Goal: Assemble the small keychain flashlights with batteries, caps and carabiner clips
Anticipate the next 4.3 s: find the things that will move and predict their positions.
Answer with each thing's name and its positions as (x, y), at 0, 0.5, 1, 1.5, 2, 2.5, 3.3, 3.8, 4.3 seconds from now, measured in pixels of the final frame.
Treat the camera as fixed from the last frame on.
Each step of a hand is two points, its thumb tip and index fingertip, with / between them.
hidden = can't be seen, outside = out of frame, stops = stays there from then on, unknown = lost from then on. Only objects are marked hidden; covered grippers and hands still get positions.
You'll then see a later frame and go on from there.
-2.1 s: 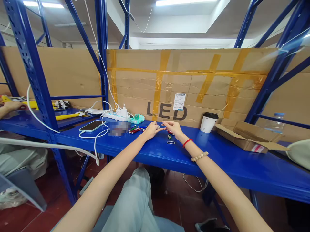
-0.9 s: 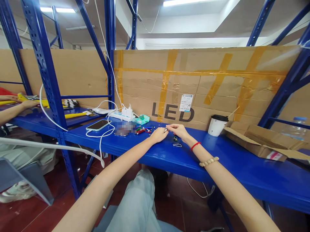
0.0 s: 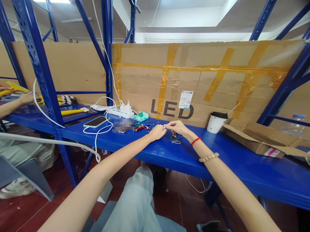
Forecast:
left hand: (166, 128)/(166, 132) (167, 130)/(166, 133) (169, 128)/(170, 130) (170, 129)/(172, 127) (168, 126)/(170, 127) (169, 128)/(170, 130) (170, 128)/(172, 128) (170, 128)/(173, 127) (169, 124)/(172, 125)
right hand: (164, 126)/(166, 129) (166, 128)/(169, 132) (168, 126)/(171, 131) (169, 125)/(171, 130) (168, 126)/(170, 130) (170, 128)/(171, 128) (167, 126)/(172, 130) (169, 126)/(171, 130) (168, 126)/(170, 125)

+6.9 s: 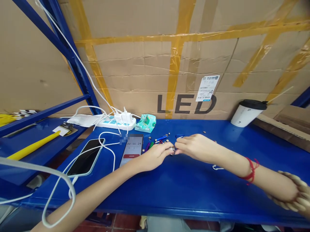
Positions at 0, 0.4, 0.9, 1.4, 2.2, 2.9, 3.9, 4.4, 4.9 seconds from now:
silver flashlight body: (171, 150) (171, 152) (171, 155) (169, 150) (170, 154) (112, 140) (168, 142) (174, 155) (169, 152)
small silver flashlight end cap: (174, 150) (177, 152) (174, 151) (172, 150) (188, 151) (199, 151) stops
left hand: (172, 148)/(175, 155) (172, 153)/(176, 157) (167, 157)/(171, 162) (168, 152)/(172, 154) (175, 152)/(175, 157) (122, 139)/(118, 140) (182, 160)/(172, 144) (183, 169)/(179, 158) (176, 158)/(173, 155)
right hand: (175, 152)/(180, 151) (180, 148)/(180, 154) (172, 154)/(181, 165) (171, 148)/(180, 158) (197, 147)/(209, 158) (205, 128)/(211, 137) (205, 138)/(211, 138) (208, 148)/(210, 144) (199, 144)/(199, 145)

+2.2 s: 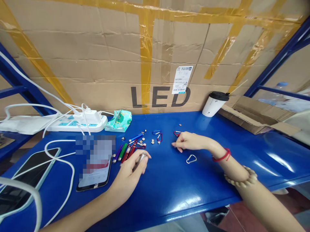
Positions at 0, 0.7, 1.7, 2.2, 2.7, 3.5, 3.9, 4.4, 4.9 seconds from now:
silver flashlight body: (142, 158) (47, 160) (135, 148) (146, 159) (141, 157) (142, 154) (143, 154) stops
small silver flashlight end cap: (163, 149) (174, 147) (174, 147) (174, 147) (174, 147) (149, 146) (148, 144) (150, 145) (149, 148)
left hand: (147, 156)/(149, 159) (66, 154)/(60, 156) (151, 168)/(139, 151) (155, 175)/(152, 162) (148, 163)/(145, 160) (145, 153)/(150, 162) (145, 152)/(151, 157) (148, 154)/(150, 152) (147, 150)/(152, 154)
right hand: (172, 144)/(183, 152) (179, 123)/(184, 131) (180, 132)/(185, 131) (182, 142)/(184, 137) (175, 139)/(175, 140) (150, 146)/(146, 143) (149, 147)/(147, 145) (151, 152)/(151, 146) (152, 152)/(155, 148)

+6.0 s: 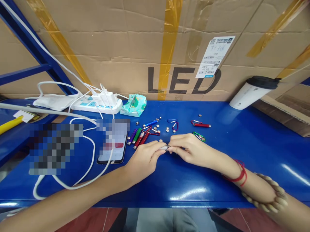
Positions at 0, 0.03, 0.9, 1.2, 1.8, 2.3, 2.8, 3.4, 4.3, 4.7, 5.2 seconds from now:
small silver flashlight end cap: (168, 148) (167, 148) (167, 142) (169, 145) (169, 146) (168, 149) (168, 148) (168, 144) (168, 149) (169, 141) (172, 136)
left hand: (163, 148)/(168, 152) (163, 148)/(168, 150) (162, 143)/(167, 145) (164, 145)/(170, 147) (164, 147)/(167, 154) (162, 150)/(167, 151) (165, 150)/(168, 149) (164, 145)/(167, 144) (164, 150)/(163, 154) (165, 146)/(166, 144) (167, 145)/(168, 144)
right hand: (169, 148)/(172, 156) (168, 148)/(172, 156) (173, 143)/(167, 139) (174, 145)/(169, 143) (170, 146)/(170, 147) (167, 149)/(170, 150) (167, 152)/(171, 152) (173, 146)/(170, 146) (167, 149)/(168, 150) (170, 139)/(171, 140) (171, 130)/(171, 127)

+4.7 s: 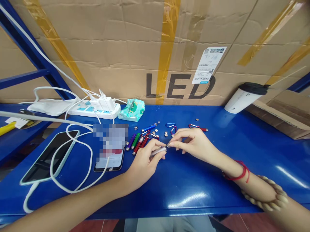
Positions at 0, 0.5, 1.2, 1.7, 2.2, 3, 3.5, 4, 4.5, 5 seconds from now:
small silver flashlight end cap: (168, 146) (171, 141) (171, 141) (165, 144) (169, 151) (169, 154) (168, 148) (168, 148) (161, 145) (159, 145)
left hand: (164, 151)/(165, 149) (166, 151)/(167, 149) (161, 149)/(165, 146) (161, 145)/(164, 153) (165, 152)/(169, 156) (164, 154)/(169, 160) (165, 151)/(169, 150) (167, 152)/(167, 152) (163, 149)/(163, 148) (163, 150)/(162, 148)
right hand: (169, 144)/(170, 145) (169, 135)/(169, 132) (162, 131)/(161, 130) (166, 144)/(164, 141) (169, 151)/(170, 151) (168, 158)/(170, 157) (170, 139)/(171, 141) (181, 122)/(178, 121) (184, 120)/(181, 119) (195, 129)/(195, 127)

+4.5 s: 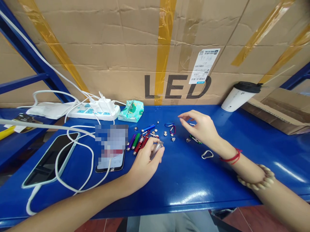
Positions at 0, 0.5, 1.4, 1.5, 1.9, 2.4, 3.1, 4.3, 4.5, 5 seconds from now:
silver flashlight body: (156, 149) (155, 149) (155, 147) (154, 147) (154, 146) (149, 144) (145, 142) (150, 145) (151, 146) (152, 146)
small silver flashlight end cap: (161, 144) (159, 145) (159, 143) (158, 143) (157, 141) (148, 139) (144, 137) (150, 142) (152, 143) (153, 142)
silver carabiner clip: (207, 155) (207, 155) (188, 144) (186, 144) (177, 142) (169, 143) (162, 145) (163, 151) stops
left hand: (163, 148)/(163, 147) (163, 149)/(162, 147) (160, 150)/(160, 145) (161, 150)/(160, 145) (161, 147)/(159, 145) (161, 143)/(155, 145) (158, 141)/(151, 144) (160, 143)/(153, 149) (161, 144)/(155, 150) (162, 144)/(155, 150)
right hand: (183, 119)/(179, 118) (193, 127)/(194, 126) (193, 148)/(187, 147) (189, 147)/(183, 146) (177, 145)/(175, 144) (170, 145)/(170, 142) (168, 151)/(164, 145) (165, 157)/(159, 151) (165, 159)/(158, 152) (165, 156)/(161, 157)

